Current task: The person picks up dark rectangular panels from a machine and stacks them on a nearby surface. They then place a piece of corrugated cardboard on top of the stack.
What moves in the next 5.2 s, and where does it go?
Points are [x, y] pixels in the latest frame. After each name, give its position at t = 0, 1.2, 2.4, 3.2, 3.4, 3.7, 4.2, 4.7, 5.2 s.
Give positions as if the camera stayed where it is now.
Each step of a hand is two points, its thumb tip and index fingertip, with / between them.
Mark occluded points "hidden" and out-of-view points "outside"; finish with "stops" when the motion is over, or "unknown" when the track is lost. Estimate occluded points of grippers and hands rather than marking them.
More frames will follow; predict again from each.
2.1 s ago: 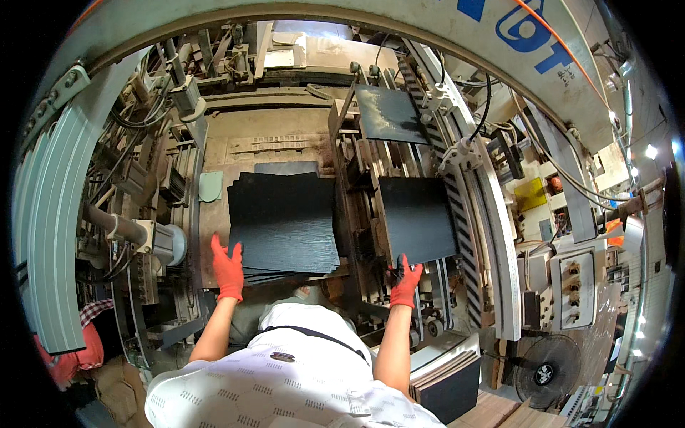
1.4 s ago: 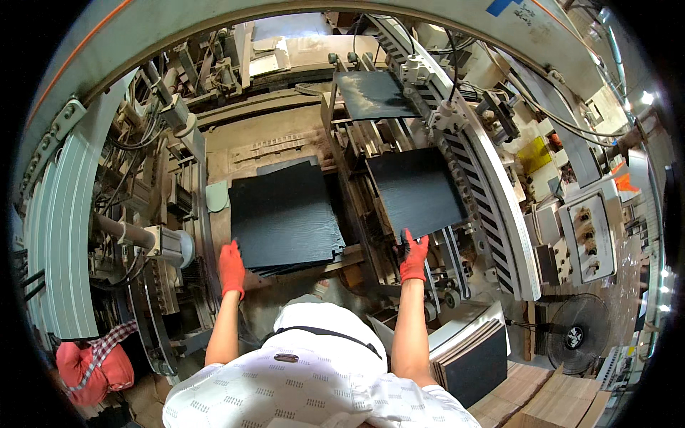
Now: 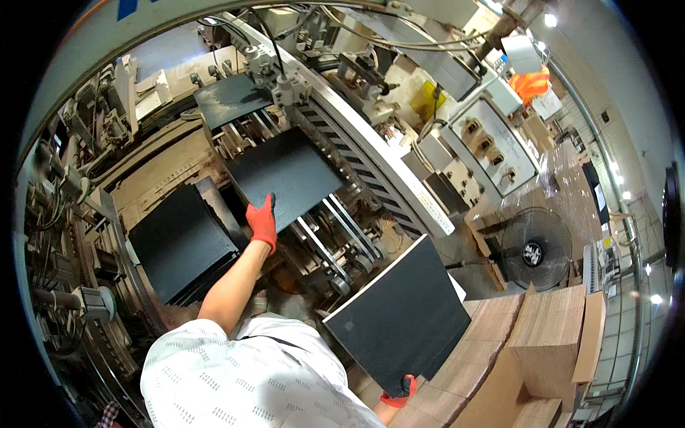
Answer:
dark rectangular panel: [401, 316] [426, 322] [435, 325] stops
dark rectangular panel: [285, 179] [275, 162] [281, 167] [314, 193] [310, 212] [297, 223] [291, 230] [287, 232] [284, 229]
left hand: [268, 195]/[262, 197] [254, 174]/[244, 189] [263, 179]/[253, 192] [275, 191]/[268, 199] [272, 190]/[266, 200] [270, 191]/[264, 203] [268, 190]/[265, 200] [268, 190]/[266, 192] [269, 190]/[267, 194]
right hand: [409, 379]/[412, 359] [445, 361]/[455, 351] [393, 320]/[396, 308] [327, 261]/[333, 255] stops

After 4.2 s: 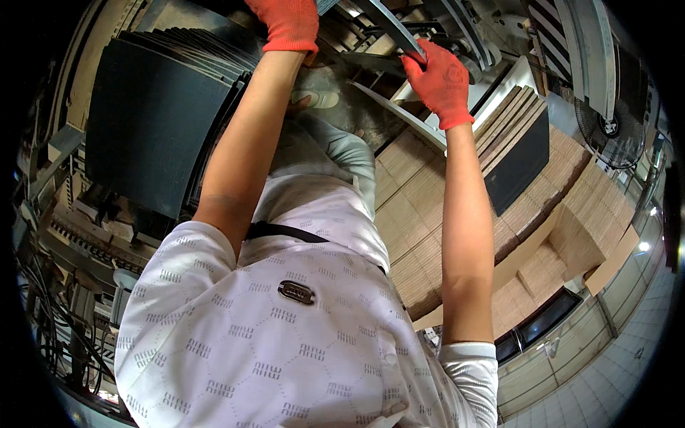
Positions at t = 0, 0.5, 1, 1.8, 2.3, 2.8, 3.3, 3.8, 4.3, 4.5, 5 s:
dark rectangular panel: [325, 4] [320, 9] [316, 7] [308, 4] [311, 2] [306, 10] [304, 8] outside outside outside outside

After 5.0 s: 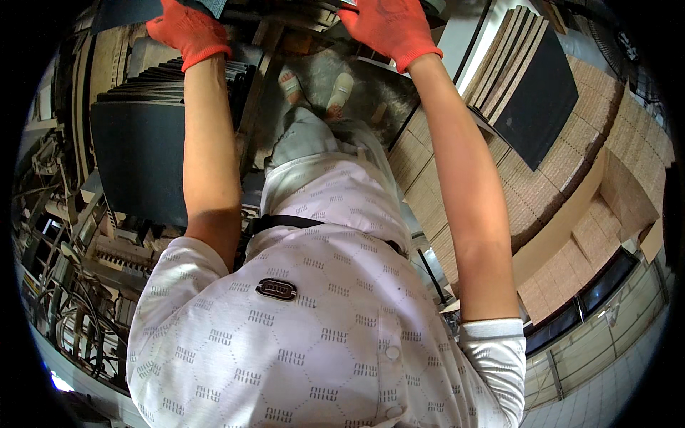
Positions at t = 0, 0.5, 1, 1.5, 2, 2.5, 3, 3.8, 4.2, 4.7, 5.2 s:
dark rectangular panel: [139, 10] [142, 11] [143, 9] [132, 18] outside outside outside outside outside outside outside
left hand: outside [154, 1]/outside outside outside/[168, 1] outside outside/[188, 4] outside outside outside stops

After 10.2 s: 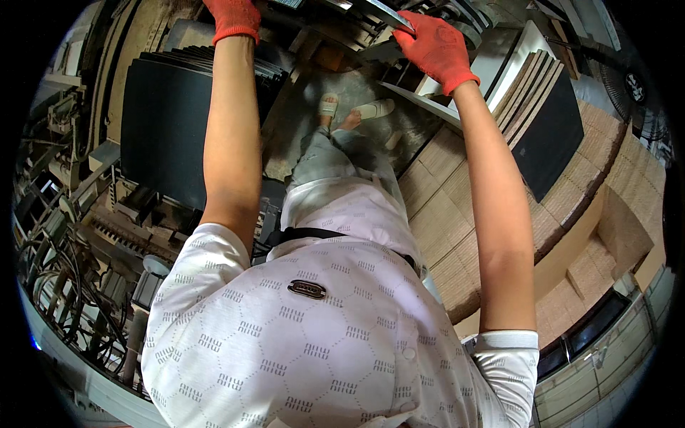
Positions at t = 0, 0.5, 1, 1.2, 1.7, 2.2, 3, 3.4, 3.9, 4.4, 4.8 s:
dark rectangular panel: [285, 3] outside [282, 5] hidden hidden hidden outside outside outside outside outside
left hand: outside outside outside outside outside outside outside outside [256, 2]/outside [272, 68]/[261, 44] [277, 76]/[287, 64]
right hand: [398, 31]/[397, 14] [397, 31]/[394, 14] [395, 31]/[395, 14] [398, 31]/[400, 20] [398, 32]/[405, 28] [399, 31]/[403, 23] [393, 30]/[394, 15] [393, 31]/[386, 23] [376, 25]/[371, 21] [377, 29]/[372, 22] [407, 20]/[398, 17]

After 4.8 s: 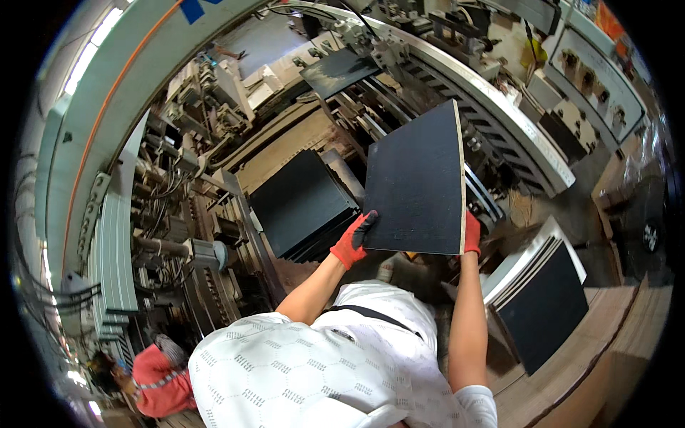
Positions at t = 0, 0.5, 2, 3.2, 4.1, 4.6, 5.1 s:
dark rectangular panel: [417, 184] [386, 184] [514, 295] [541, 316] [533, 287] [541, 300] [540, 297]
left hand: [371, 213]/[379, 212] [355, 219]/[373, 220] [462, 263]/[459, 244] [483, 315]/[505, 290] [483, 279]/[507, 267] [515, 271]/[512, 270] [507, 268]/[504, 258]
right hand: [454, 212]/[451, 210] [443, 215]/[449, 207] [538, 326]/[538, 315] [505, 371]/[547, 359] [561, 311]/[562, 298] [550, 330]/[548, 325] [545, 336]/[548, 334]

